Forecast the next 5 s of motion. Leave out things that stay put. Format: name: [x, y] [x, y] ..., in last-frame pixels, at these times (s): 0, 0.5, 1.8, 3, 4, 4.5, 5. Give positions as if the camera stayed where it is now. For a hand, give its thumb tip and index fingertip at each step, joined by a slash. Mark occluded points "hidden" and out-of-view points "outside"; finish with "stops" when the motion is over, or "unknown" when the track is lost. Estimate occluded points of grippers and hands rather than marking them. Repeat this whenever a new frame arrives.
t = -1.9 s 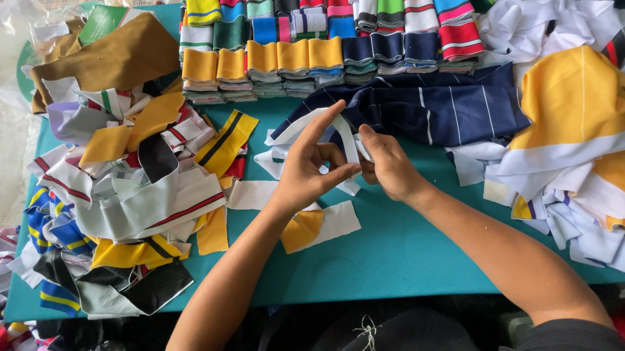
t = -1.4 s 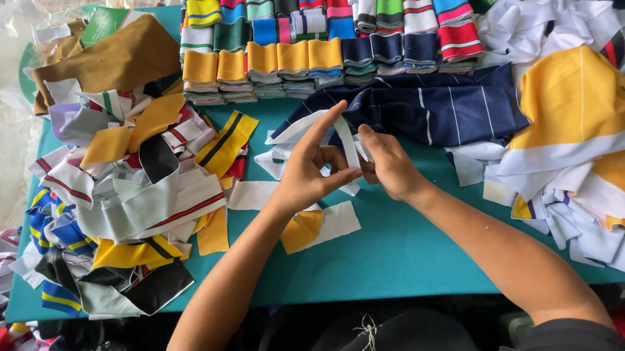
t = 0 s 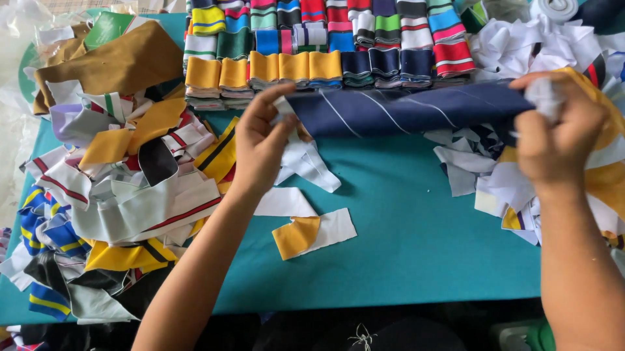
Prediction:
navy pinstriped fabric: [410, 109] [402, 136] [404, 141] [432, 140] [435, 140] [440, 140] [441, 140]
white thread snips: [543, 98] [461, 125] [465, 90] [372, 135] [383, 121] [382, 120] [389, 116]
long narrow white fabric strip: [305, 161] [311, 164] [312, 169] [311, 166] [312, 169] stops
left hand: [293, 117]/[294, 89] [306, 130]/[320, 114] [321, 137]/[329, 116] [325, 112]/[330, 87] [341, 130]/[344, 102] [338, 132]/[341, 103] [338, 135]/[339, 101]
right hand: [528, 117]/[516, 90] [453, 131]/[456, 130] [452, 93]/[462, 86] [352, 137]/[359, 119] [374, 121]/[370, 117] [373, 122]/[370, 117] [378, 119]/[372, 116]

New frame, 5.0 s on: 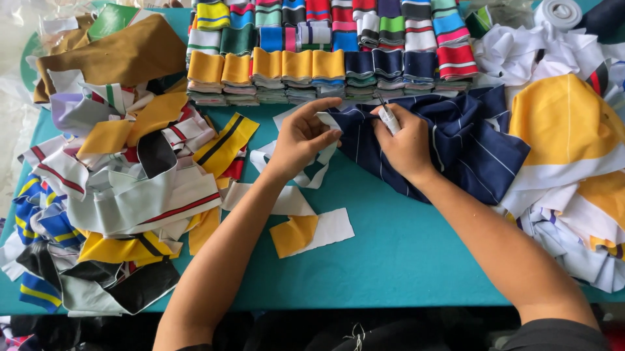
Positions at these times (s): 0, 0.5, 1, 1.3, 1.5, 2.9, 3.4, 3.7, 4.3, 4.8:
white thread snips: [389, 118] [389, 118] [391, 123] [356, 145] [355, 147] [359, 153] [361, 152] [358, 152] [363, 152] [365, 152]
long narrow white fabric strip: [314, 170] [316, 167] [312, 165] [312, 168] [314, 168] [274, 159] stops
left hand: [338, 134]/[339, 101] [329, 128]/[334, 100] [328, 125]/[329, 95] [333, 130]/[333, 96] [331, 128]/[334, 95] [348, 145]/[344, 93] [348, 145]/[342, 90] [347, 143]/[340, 88] [353, 151]/[348, 90] [354, 156]/[349, 91]
right hand: [378, 121]/[372, 117] [378, 121]/[374, 116] [368, 120]/[367, 116] [363, 129]/[342, 142] [360, 130]/[345, 154] [364, 132]/[361, 170] [364, 130]/[366, 168] [360, 132]/[368, 168] [364, 131]/[370, 170] [366, 131]/[370, 170]

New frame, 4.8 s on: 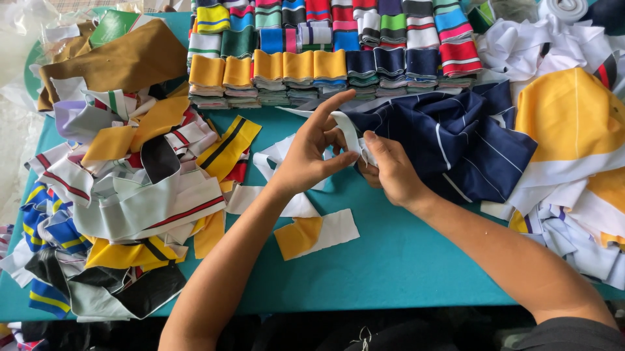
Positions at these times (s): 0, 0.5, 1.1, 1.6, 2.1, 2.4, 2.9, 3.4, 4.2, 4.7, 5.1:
left hand: [355, 156]/[349, 90] [353, 154]/[348, 96] [344, 133]/[343, 102] [341, 134]/[336, 98] [354, 144]/[342, 98] [355, 144]/[341, 96] [355, 146]/[341, 96] [361, 154]/[347, 93] [342, 131]/[337, 100] [347, 136]/[342, 99] [343, 136]/[338, 98]

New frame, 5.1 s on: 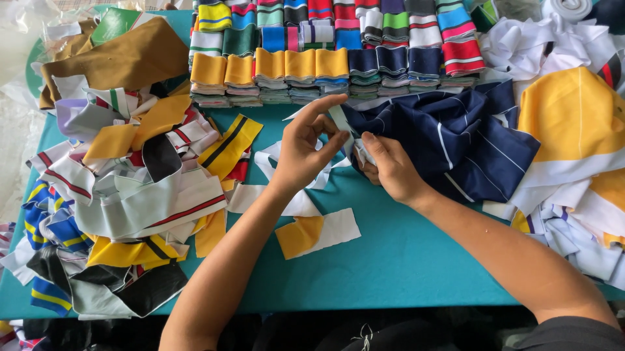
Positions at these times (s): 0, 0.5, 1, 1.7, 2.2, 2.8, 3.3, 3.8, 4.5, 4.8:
white thread snips: [363, 150] [363, 149] [365, 148] [366, 147] [368, 146] stops
left hand: [346, 134]/[341, 95] [346, 133]/[338, 89] [353, 138]/[345, 88] [356, 142]/[346, 90] [360, 148]/[348, 91] [364, 156]/[354, 94] [360, 152]/[348, 91] [361, 155]/[350, 95] [364, 162]/[354, 94] [363, 166]/[355, 95]
right hand: [365, 129]/[370, 168] [364, 129]/[371, 166] [367, 128]/[370, 168] [368, 127]/[376, 165] [369, 126]/[379, 164] stops

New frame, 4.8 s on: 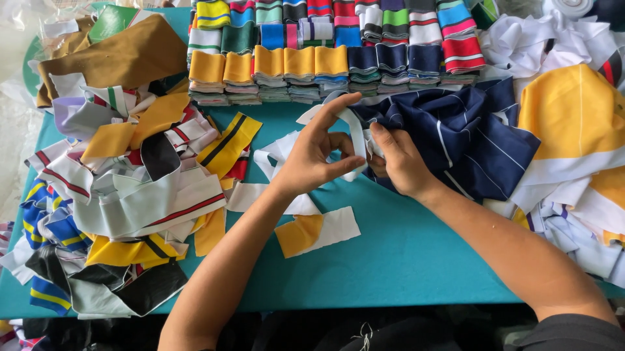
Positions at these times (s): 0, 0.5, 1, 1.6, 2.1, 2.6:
navy pinstriped fabric: [447, 136] [445, 136] [444, 136] [417, 138] [403, 173] [426, 150]
white thread snips: [373, 143] [371, 145] [367, 147] [448, 128] [454, 147] [496, 93]
long narrow white fabric strip: [275, 155] [275, 155] [275, 155] [308, 155] [286, 167] [309, 164]
left hand: [364, 164]/[356, 93] [364, 166]/[363, 98] [360, 165]/[361, 102] [308, 99]/[313, 88] [279, 137]/[289, 128] [302, 136]/[312, 124]
right hand: [374, 121]/[377, 162] [368, 122]/[378, 164] [365, 125]/[373, 163] [438, 139]/[456, 133] [443, 159]/[450, 138] [470, 103]/[500, 81]

